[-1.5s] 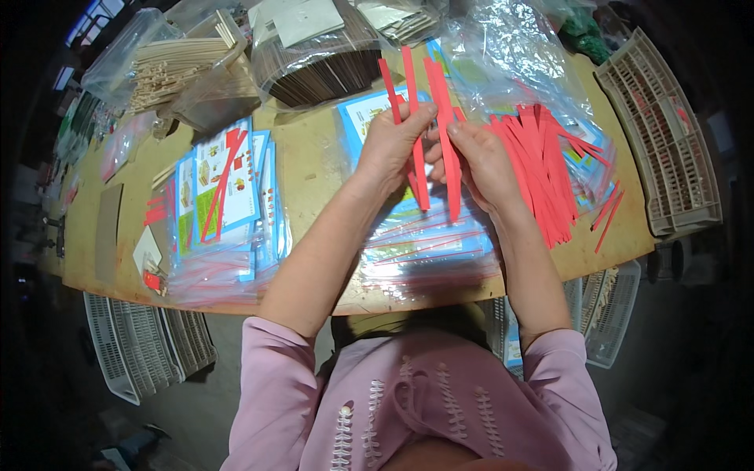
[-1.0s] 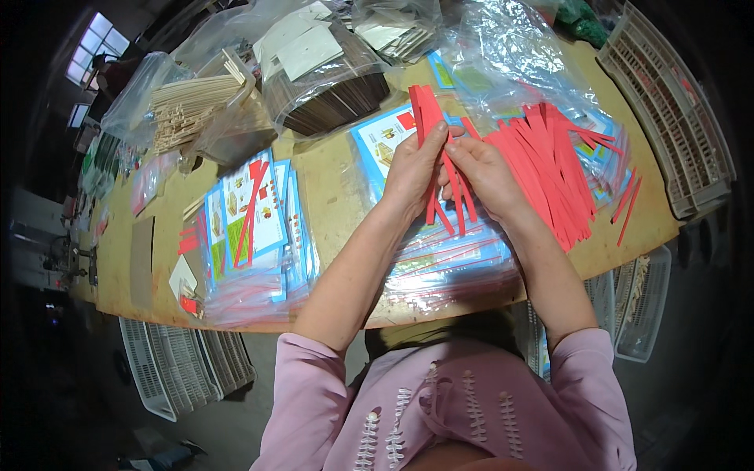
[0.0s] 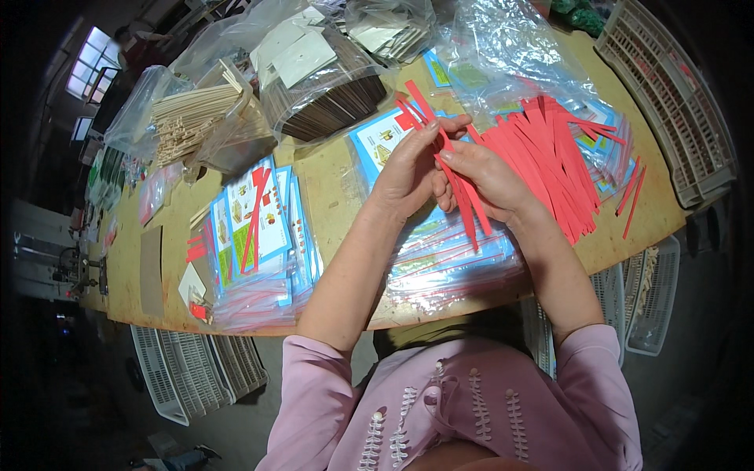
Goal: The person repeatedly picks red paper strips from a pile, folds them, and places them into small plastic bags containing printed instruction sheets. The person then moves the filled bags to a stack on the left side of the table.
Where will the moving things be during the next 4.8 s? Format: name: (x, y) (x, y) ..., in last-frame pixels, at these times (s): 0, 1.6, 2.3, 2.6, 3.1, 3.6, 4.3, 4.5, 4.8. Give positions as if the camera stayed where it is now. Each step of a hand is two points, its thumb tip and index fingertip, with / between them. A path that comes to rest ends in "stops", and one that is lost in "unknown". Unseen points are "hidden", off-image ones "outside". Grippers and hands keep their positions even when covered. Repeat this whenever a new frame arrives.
bunch of red paper strips: (448, 162) (495, 241) (495, 259) (495, 261) (499, 265) (479, 267) (477, 253) (461, 226) (473, 268)
plastic bag with instruction sheet: (404, 165) (412, 174) (429, 175) (417, 178) (404, 178) stops
left hand: (431, 120)/(458, 127) (429, 209)/(425, 207) (446, 225)/(439, 214) (432, 218)/(426, 214) (396, 204)/(398, 196) (409, 210)/(414, 199) (423, 215)/(425, 202) (432, 222)/(439, 208) (424, 214)/(423, 203)
right hand: (445, 148)/(434, 162) (473, 192)/(465, 203) (462, 207)/(459, 215) (458, 206)/(463, 217) (469, 214)/(466, 217) (481, 252)/(466, 229) (469, 230)/(454, 217) (456, 204)/(443, 203) (499, 267)/(470, 242)

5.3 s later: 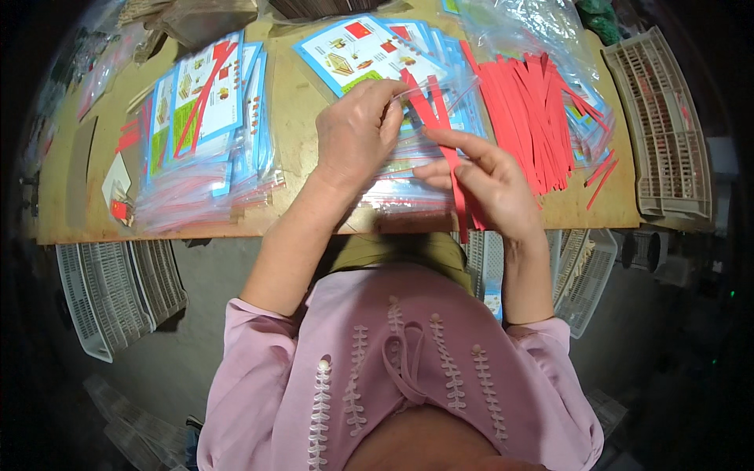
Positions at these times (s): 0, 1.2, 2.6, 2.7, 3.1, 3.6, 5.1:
bunch of red paper strips: (447, 144) (403, 77) (242, 76) (231, 85) stops
plastic bag with instruction sheet: (377, 71) (379, 72) (238, 98) stops
bunch of red paper strips: hidden hidden hidden hidden (548, 104) (550, 74) (445, 98)
left hand: (395, 100)/(402, 91) (407, 106)/(414, 96) (207, 111)/(212, 105) (249, 86)/(254, 77) (448, 80)/(446, 74) (442, 100)/(444, 96) (439, 80)/(436, 87)
right hand: (460, 170)/(431, 135) (460, 147)/(443, 111) (539, 128)/(547, 129) (541, 127)/(546, 131) (541, 126)/(549, 125) (554, 98)/(545, 98) (440, 93)/(426, 103)

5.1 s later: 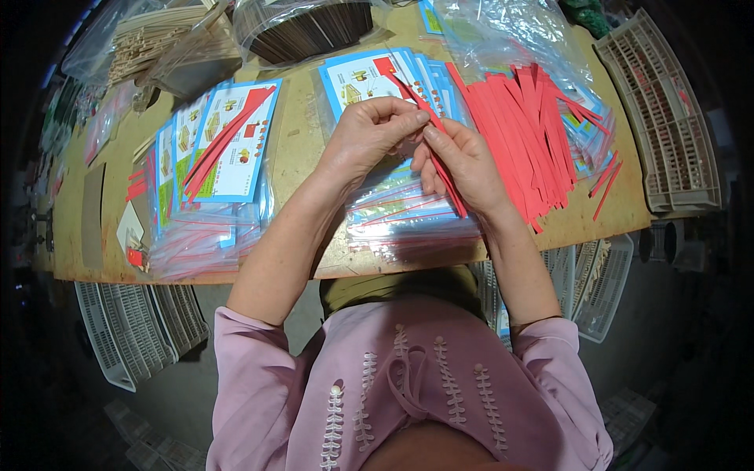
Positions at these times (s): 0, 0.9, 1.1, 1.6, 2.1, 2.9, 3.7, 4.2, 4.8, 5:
left hand: (425, 115)/(423, 122) (425, 115)/(423, 120) (423, 117)/(424, 120) (422, 111)/(423, 117) (424, 113)/(425, 121) (425, 116)/(422, 121) (414, 108)/(409, 110) (425, 115)/(422, 114) (399, 87)/(399, 79) (361, 62)/(389, 69)
right hand: (427, 128)/(416, 139) (428, 128)/(414, 139) (429, 127)/(414, 140) (431, 128)/(414, 138) (443, 120)/(419, 136) (433, 124)/(417, 136) (439, 121)/(419, 127) (444, 117)/(418, 122) (418, 141)/(405, 146) (419, 142)/(404, 147)

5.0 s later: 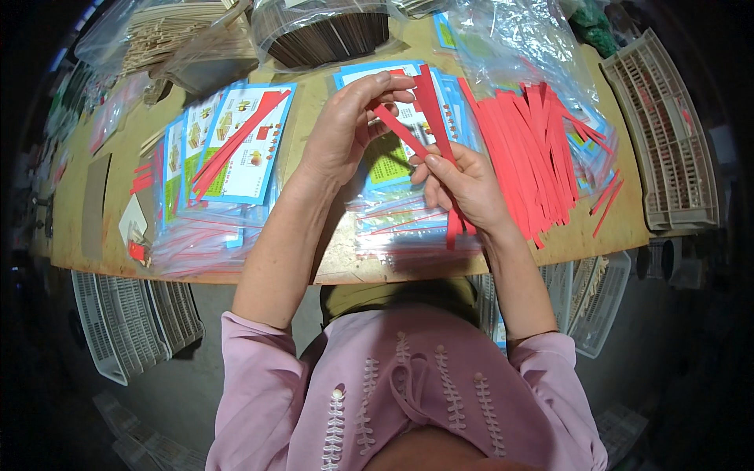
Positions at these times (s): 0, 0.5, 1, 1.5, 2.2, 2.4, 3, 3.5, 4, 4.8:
bunch of red paper strips: (437, 153) (428, 164) (441, 151) (446, 146) (436, 158) (460, 140) (497, 145) (454, 163) (455, 157) (456, 222)
left hand: (380, 73)/(406, 82) (388, 84)/(389, 94) (386, 83)/(387, 82) (403, 93)/(425, 85) (434, 122)/(439, 112) (414, 93)/(419, 89) (403, 178)/(394, 173) (422, 177)/(418, 171) (402, 162)/(396, 163) (387, 146)/(389, 135)
right hand: (431, 155)/(415, 159) (423, 165)/(409, 174) (436, 152)/(419, 160) (441, 149)/(424, 161) (434, 155)/(419, 169) (455, 140)/(440, 149) (492, 120)/(477, 128) (435, 169)/(430, 169) (440, 160)/(437, 170) (450, 217)/(424, 232)

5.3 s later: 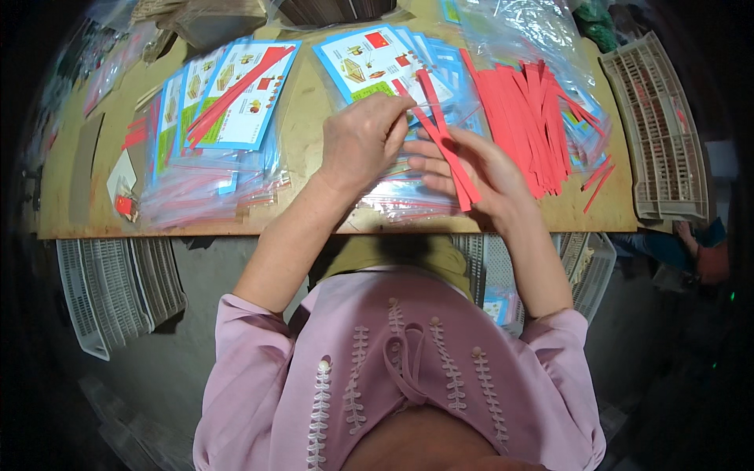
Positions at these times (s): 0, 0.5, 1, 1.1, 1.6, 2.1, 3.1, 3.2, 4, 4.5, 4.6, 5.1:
bunch of red paper strips: (443, 140) (422, 100) (403, 82) (394, 75) (296, 66) (239, 112) stops
plastic bag with instruction sheet: (383, 80) (399, 81) (400, 83) (388, 80) (297, 79) (238, 121) stops
bunch of red paper strips: hidden hidden hidden hidden hidden hidden hidden hidden (548, 114) (474, 110) (470, 108) (438, 97)
left hand: (402, 115)/(409, 105) (409, 119)/(416, 109) (412, 125)/(420, 114) (402, 122)/(412, 110) (221, 101)/(241, 85) (199, 149)/(221, 114) (420, 74)/(428, 65) (423, 80)/(430, 72) (438, 102)/(441, 93) (474, 102)/(474, 103) (461, 88)/(462, 93) (451, 73)/(456, 78)
right hand: (452, 129)/(425, 135) (451, 152)/(427, 116) (436, 142)/(419, 113) (424, 140)/(407, 113) (453, 186)/(435, 177) (509, 129)/(528, 126) (521, 119)/(531, 121) (519, 120)/(530, 122) (544, 112)/(544, 114) (484, 105)/(472, 107) (478, 99)/(467, 102) (461, 93)/(449, 94)

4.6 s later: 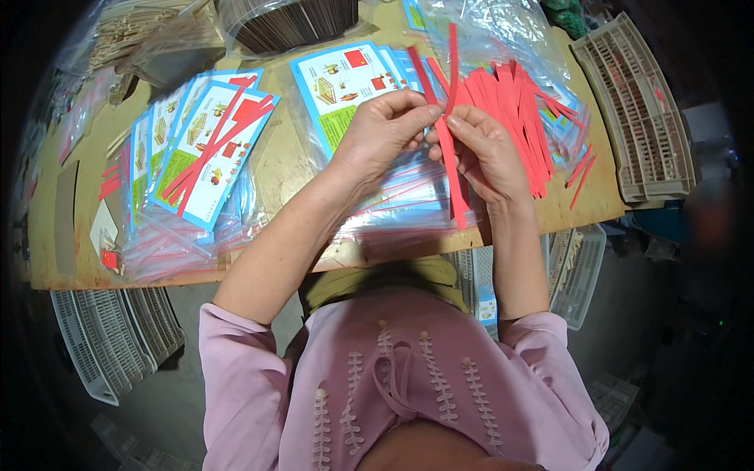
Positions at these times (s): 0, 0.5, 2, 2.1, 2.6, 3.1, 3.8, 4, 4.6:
bunch of red paper strips: (445, 126) (412, 117) (394, 126) (392, 126) (395, 124) (403, 120) (387, 113) (387, 123) (451, 130)
left hand: (435, 106)/(435, 110) (422, 91)/(429, 95) (406, 88)/(407, 91) (414, 93)/(411, 98) (422, 100)/(419, 105) (411, 94)/(408, 102) (394, 73)/(410, 96) (424, 93)/(425, 112) (460, 138)/(460, 160)
right hand: (454, 115)/(442, 118) (435, 109)/(423, 112) (429, 117)/(417, 119) (427, 118)/(416, 120) (428, 117)/(416, 121) (429, 117)/(411, 122) (449, 102)/(429, 105) (453, 92)/(424, 92) (478, 87)/(435, 97)

